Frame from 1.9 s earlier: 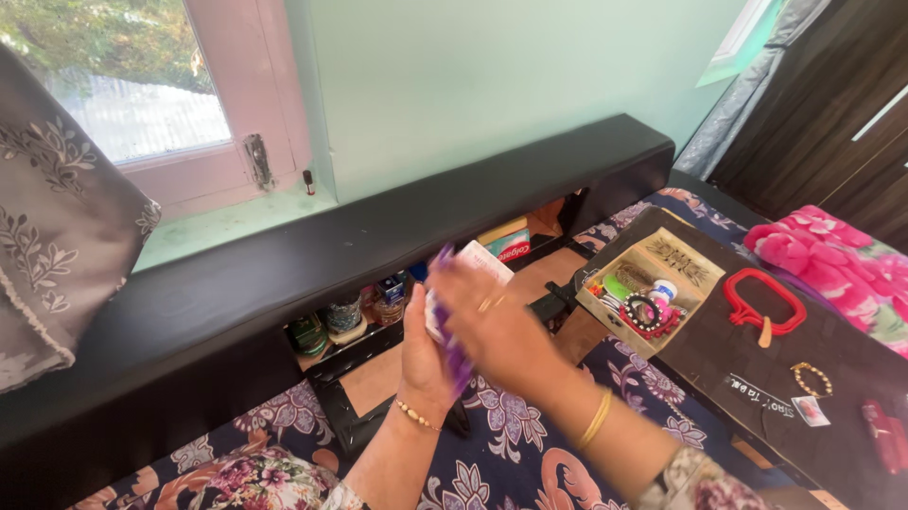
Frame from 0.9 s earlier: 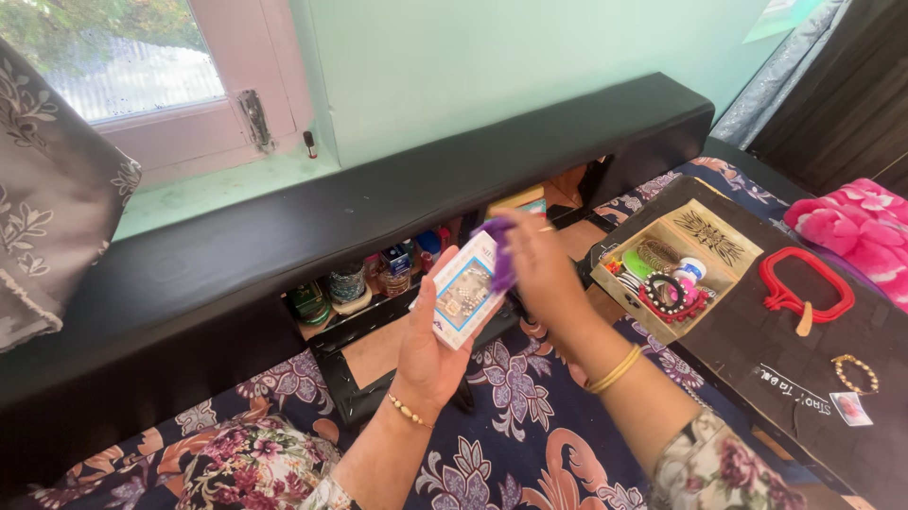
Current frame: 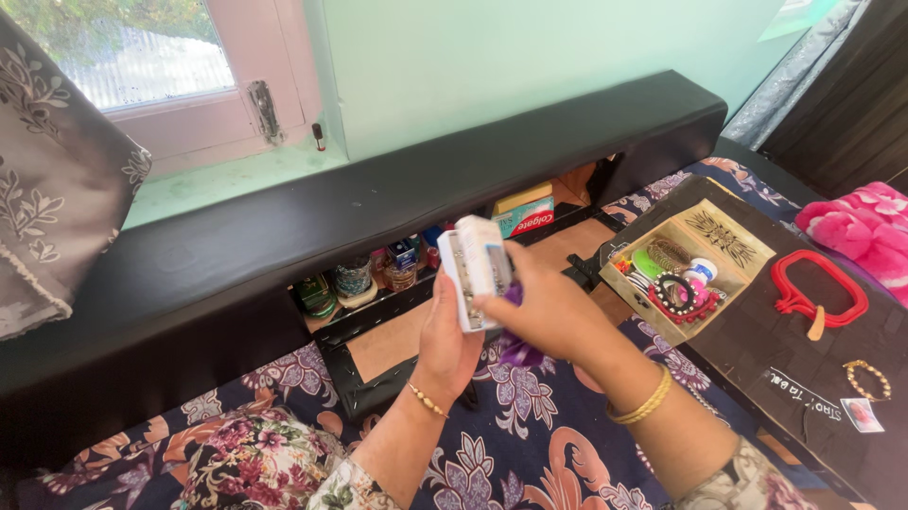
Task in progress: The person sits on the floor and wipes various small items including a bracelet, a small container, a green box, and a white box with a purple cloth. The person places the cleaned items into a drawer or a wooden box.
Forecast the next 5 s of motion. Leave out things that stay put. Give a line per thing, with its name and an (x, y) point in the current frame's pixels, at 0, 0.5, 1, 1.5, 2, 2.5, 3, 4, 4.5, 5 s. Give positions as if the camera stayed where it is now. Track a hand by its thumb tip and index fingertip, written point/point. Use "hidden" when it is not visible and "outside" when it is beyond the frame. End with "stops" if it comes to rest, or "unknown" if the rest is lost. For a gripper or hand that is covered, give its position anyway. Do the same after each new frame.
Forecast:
small white jewelry box: (470, 278) (466, 271) (455, 270) (476, 276) (469, 277) (486, 287) (487, 305) (507, 306) (484, 290) (484, 288)
purple cloth: (516, 333) (590, 294) (589, 331) (515, 344) (529, 317) (486, 220) (484, 226) (522, 325) (535, 302) (491, 328)
left hand: (441, 274)/(466, 247) (427, 260)/(474, 231) (417, 265)/(459, 235) (449, 273)/(460, 235) (457, 274)/(462, 244) (451, 275)/(483, 256) (494, 296)/(508, 270) (499, 307)/(489, 290) (453, 278)/(432, 253) (462, 287)/(454, 280)
right hand: (485, 304)/(505, 242) (595, 226)/(548, 220) (577, 256)/(525, 241) (476, 320)/(501, 236) (516, 260)/(518, 236) (494, 271)/(483, 224) (482, 269)/(483, 242) (524, 266)/(505, 282) (506, 289)/(504, 271) (515, 269)/(496, 270)

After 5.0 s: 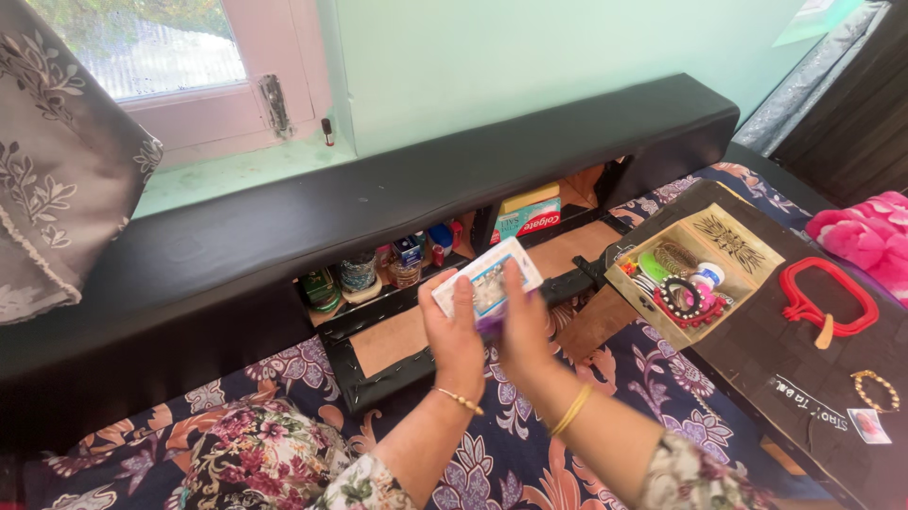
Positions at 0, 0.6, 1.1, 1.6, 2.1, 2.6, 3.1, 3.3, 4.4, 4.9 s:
small white jewelry box: (487, 285) (481, 261) (503, 262) (491, 305) (480, 290) (492, 275) (479, 310) (485, 313) (504, 282) (495, 269)
purple cloth: (492, 324) (495, 305) (493, 325) (534, 313) (491, 335) (518, 268) (453, 237) (537, 267) (471, 369) (512, 283)
left hand: (464, 283)/(457, 276) (468, 284)/(454, 249) (482, 284)/(476, 245) (464, 273)/(465, 257) (442, 280)/(445, 274) (485, 285)/(478, 251) (466, 301)/(470, 268) (468, 312)/(470, 277) (461, 294)/(482, 273) (458, 290)/(479, 272)
right hand: (518, 267)/(499, 267) (496, 276)/(502, 258) (512, 259)/(496, 260) (494, 299)/(500, 293) (521, 268)/(503, 274) (516, 248)/(524, 222) (487, 256)/(482, 239) (540, 216)/(545, 232) (467, 330)/(479, 313) (462, 331)/(453, 290)

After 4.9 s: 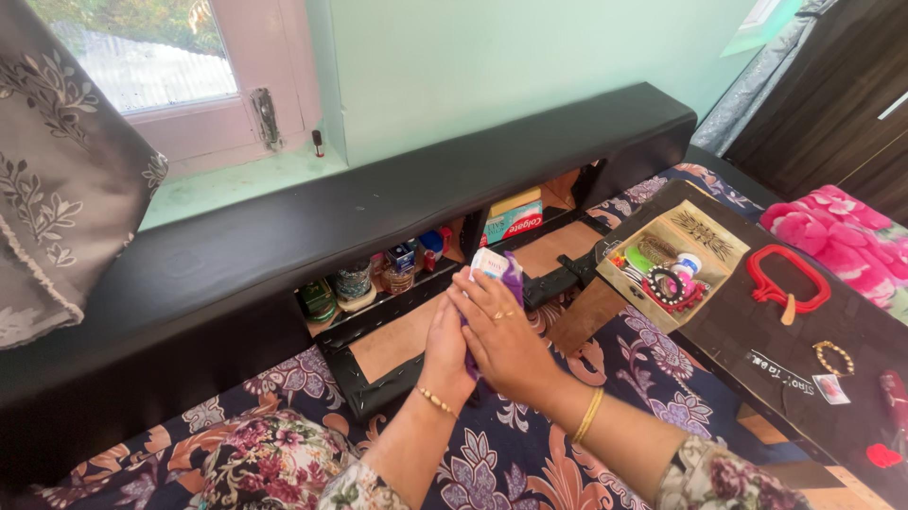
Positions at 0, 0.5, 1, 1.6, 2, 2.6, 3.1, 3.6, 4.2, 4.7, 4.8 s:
small white jewelry box: (490, 269) (476, 279) (481, 293) (475, 308) (486, 319) (481, 292) (483, 283) (489, 305) (495, 288) (482, 292) (476, 292)
purple cloth: (511, 280) (493, 280) (494, 276) (486, 256) (490, 265) (486, 362) (485, 358) (520, 275) (461, 280) (495, 285) (502, 287)
left hand: (457, 291)/(474, 273) (445, 302)/(464, 284) (451, 297)/(467, 280) (444, 289)/(462, 269) (461, 297)/(474, 279) (467, 293)/(462, 266) (463, 293)/(453, 263) (460, 295)/(461, 279) (477, 309)/(462, 299) (466, 306)/(454, 287) (472, 309)/(454, 287)
right hand: (467, 329)/(456, 290) (459, 336)/(444, 299) (479, 323)/(459, 284) (481, 297)/(465, 268) (485, 278)/(487, 253) (501, 296)/(481, 291) (487, 294)/(477, 288) (503, 277)/(503, 275) (514, 282)/(493, 282) (491, 312)/(475, 315) (489, 310)/(479, 314)

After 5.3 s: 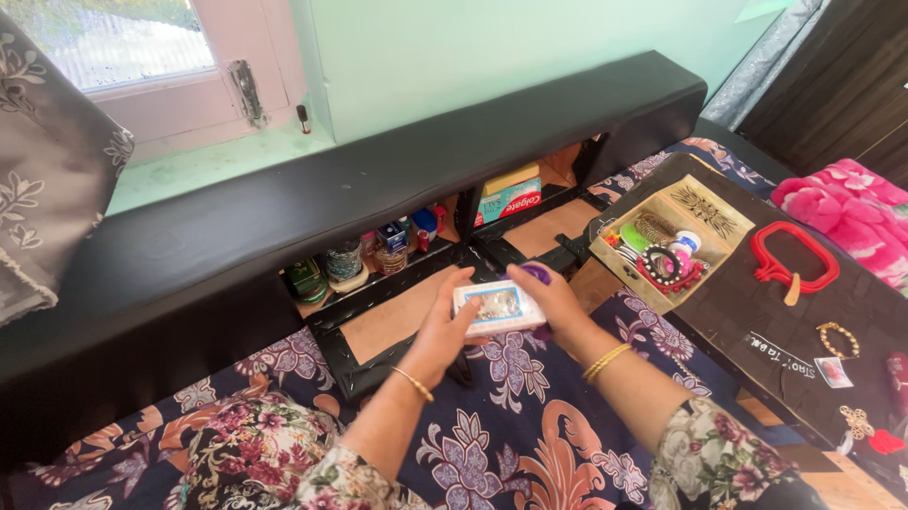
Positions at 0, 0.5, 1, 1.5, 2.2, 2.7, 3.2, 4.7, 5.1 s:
small white jewelry box: (498, 306) (494, 273) (477, 257) (507, 246) (475, 289) (486, 273) (503, 271) (495, 276) (479, 308)
purple cloth: (536, 275) (467, 252) (468, 343) (445, 276) (464, 256) (475, 294) (451, 294) (526, 242) (470, 256)
left hand: (477, 298)/(471, 273) (474, 294)/(459, 272) (443, 272)/(438, 254) (467, 290)/(461, 258) (468, 296)/(465, 273) (466, 301)/(456, 279) (469, 303)/(461, 279) (496, 318)/(477, 289) (508, 332)/(488, 284)
right hand: (513, 272)/(509, 280) (508, 263)/(500, 258) (461, 297)/(456, 285) (469, 312)/(452, 285) (482, 277)/(469, 258) (470, 302)/(469, 275) (466, 293)/(458, 259) (545, 216)/(524, 223) (459, 255)/(473, 254)

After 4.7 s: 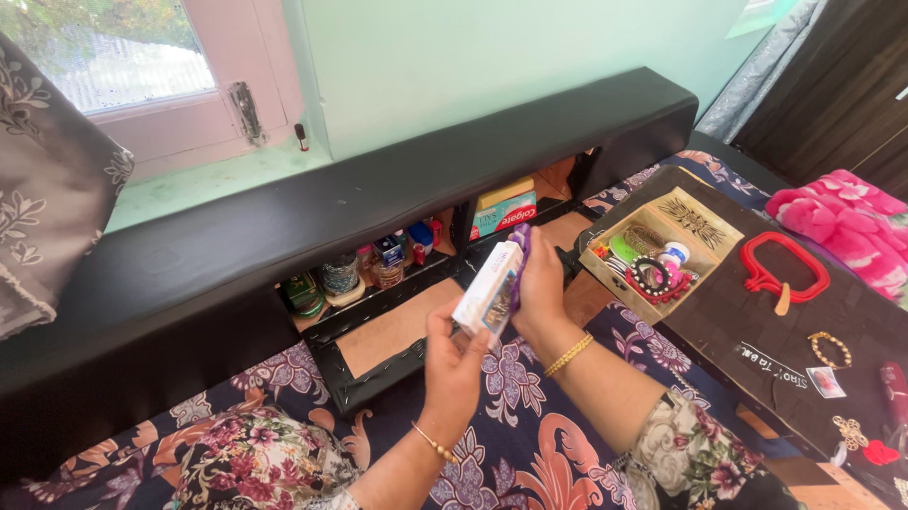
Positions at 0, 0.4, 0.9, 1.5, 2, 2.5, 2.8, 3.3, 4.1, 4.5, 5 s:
small white jewelry box: (488, 289) (477, 321) (482, 298) (474, 295) (456, 290) (469, 314) (467, 296) (461, 271) (449, 314) (439, 307) (459, 305)
purple cloth: (519, 255) (462, 269) (506, 260) (490, 248) (487, 305) (505, 275) (503, 285) (474, 304) (434, 294) (437, 276) (463, 250)
left hand: (489, 331)/(471, 302) (501, 344)/(482, 296) (480, 312)/(474, 284) (483, 314)/(476, 285) (450, 306)/(447, 284) (461, 308)/(453, 287) (455, 303)/(440, 293) (438, 296)/(437, 288) (428, 300)/(439, 289) (422, 296)/(432, 285) (439, 305)/(450, 297)
right hand: (537, 229)/(516, 236) (451, 269)/(465, 268) (522, 221)/(502, 216) (492, 243)/(487, 231) (514, 278)/(476, 279) (486, 258)/(483, 266) (524, 246)/(498, 248) (463, 298)/(459, 280) (444, 295)/(422, 264) (451, 285)/(433, 255) (475, 261)/(464, 245)

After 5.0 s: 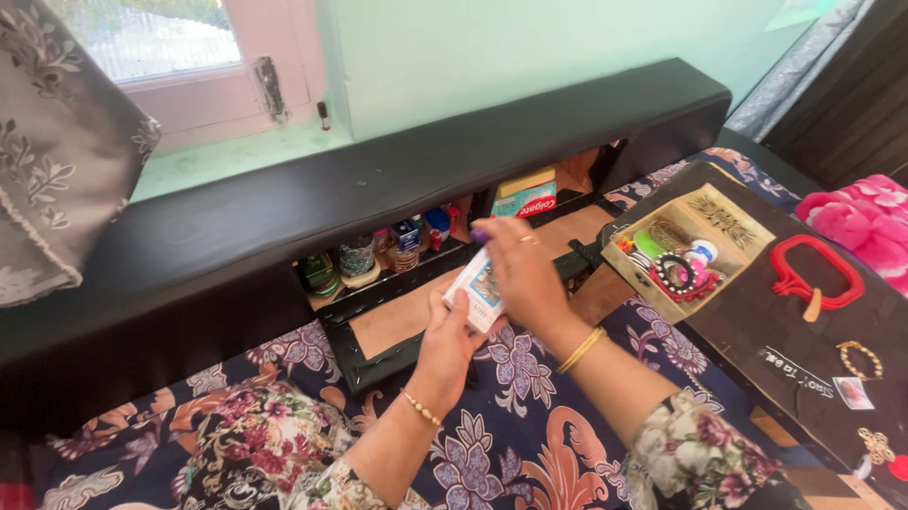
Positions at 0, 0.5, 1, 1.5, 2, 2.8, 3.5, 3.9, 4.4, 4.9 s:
small white jewelry box: (480, 289) (499, 281) (412, 257) (324, 263) (312, 262) stops
purple cloth: (482, 235) (534, 225) (450, 329) (448, 334) (453, 335) (458, 333) (494, 327) (563, 296) (728, 291) (744, 289)
left hand: (455, 290)/(466, 282) (493, 315)/(494, 306) (410, 288)/(404, 287) (326, 276)/(322, 284) (322, 276)/(323, 277) (311, 272)/(317, 271) (418, 277)/(421, 279) (549, 287)/(551, 287) (648, 316)/(632, 292) (634, 302)/(592, 235)
right hand: (493, 246)/(484, 230) (526, 221)/(523, 221) (441, 304)/(442, 301) (438, 316)/(436, 316) (441, 320)/(440, 321) (449, 325)/(450, 323) (489, 306)/(484, 308) (564, 274)/(558, 258) (743, 267)/(745, 261) (755, 246)/(744, 253)

